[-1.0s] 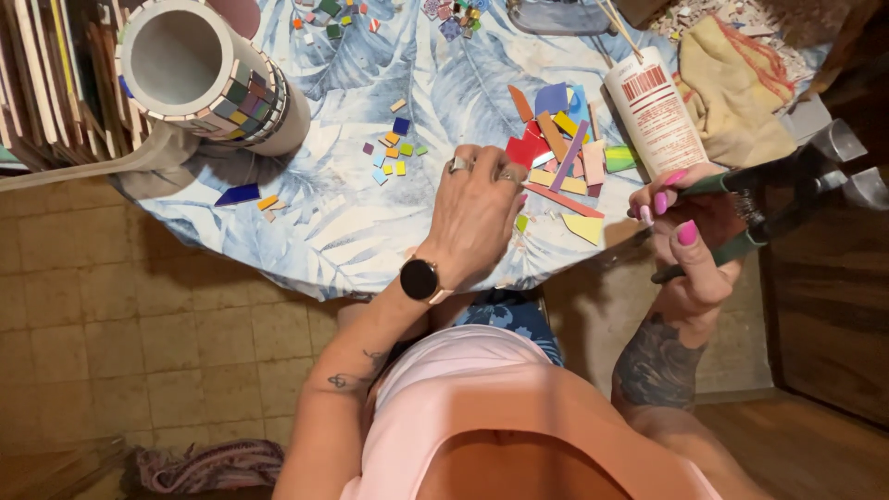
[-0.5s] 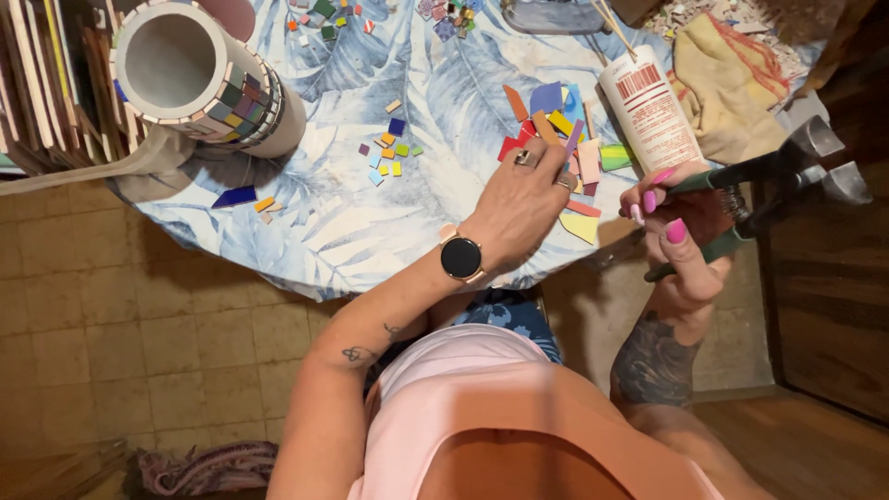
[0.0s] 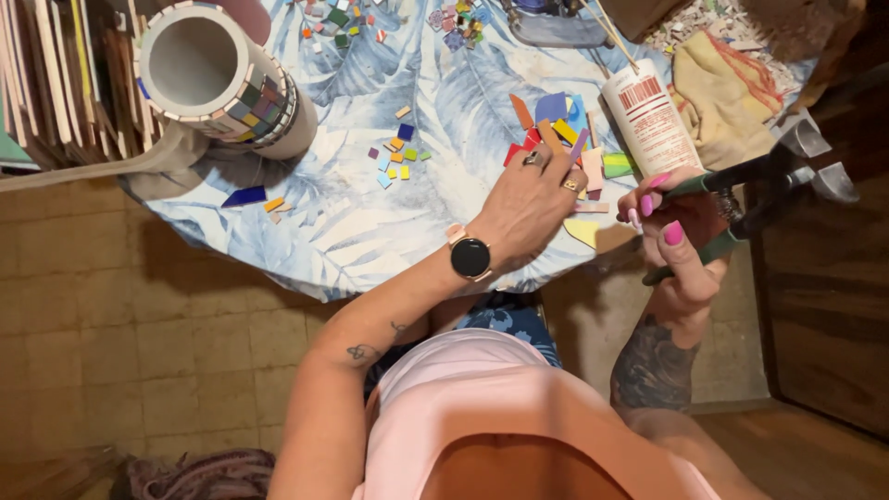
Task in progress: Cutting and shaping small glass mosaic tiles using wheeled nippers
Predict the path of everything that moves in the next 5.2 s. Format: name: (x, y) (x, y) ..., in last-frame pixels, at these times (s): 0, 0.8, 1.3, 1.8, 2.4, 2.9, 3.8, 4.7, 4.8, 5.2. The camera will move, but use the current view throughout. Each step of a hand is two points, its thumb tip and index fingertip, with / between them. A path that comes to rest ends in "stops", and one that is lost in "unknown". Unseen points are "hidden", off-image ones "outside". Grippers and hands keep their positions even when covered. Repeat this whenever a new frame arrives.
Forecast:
green-handled wheeled nippers: (750, 194) (760, 207) (588, 210) (555, 221) (563, 207) (569, 207) (482, 184) (486, 188) (485, 188) (463, 136)
coral-red glass strip: (582, 206) (578, 198) (492, 237) (474, 240) (476, 226) (485, 228) (396, 222) (398, 224) (399, 223) (367, 184)
left hand: (559, 190)/(569, 177) (563, 221)/(556, 196) (482, 250)/(501, 228) (473, 235)/(481, 228) (477, 213)/(487, 218) (485, 216)/(493, 221) (406, 213)/(409, 222) (407, 214)/(418, 222) (406, 215)/(421, 219) (381, 176)/(393, 171)
right hand: (670, 225)/(654, 200) (685, 237)/(671, 195) (618, 233)/(606, 197) (614, 239)/(567, 197) (603, 235)/(594, 207) (609, 229)/(605, 209) (520, 212)/(505, 178) (522, 216)/(512, 184) (524, 218)/(517, 189) (511, 157)/(495, 124)

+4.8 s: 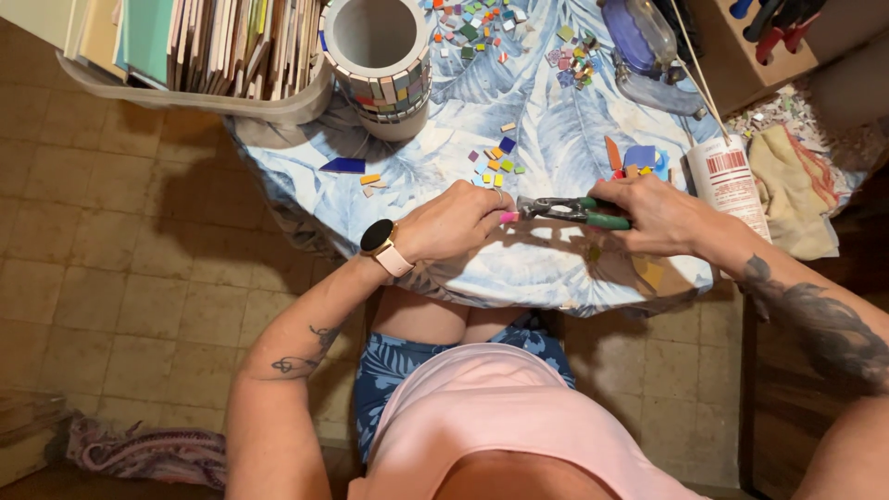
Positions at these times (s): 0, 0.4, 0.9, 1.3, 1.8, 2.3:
green-handled wheeled nippers: (568, 210) (556, 160) (540, 146) (552, 150) (537, 165) (536, 165)
coral-red glass strip: (515, 215) (501, 172) (490, 161) (493, 178) (486, 179) (484, 176)
left hand: (506, 214)/(513, 222) (497, 173)/(502, 172) (485, 158)/(482, 168) (491, 182)/(496, 186) (483, 182)/(482, 194) (480, 178)/(485, 189)
right hand: (601, 245)/(598, 218) (597, 188)/(588, 156) (575, 163)/(574, 142) (579, 180)/(577, 158) (571, 191)/(564, 168) (567, 192)/(555, 166)

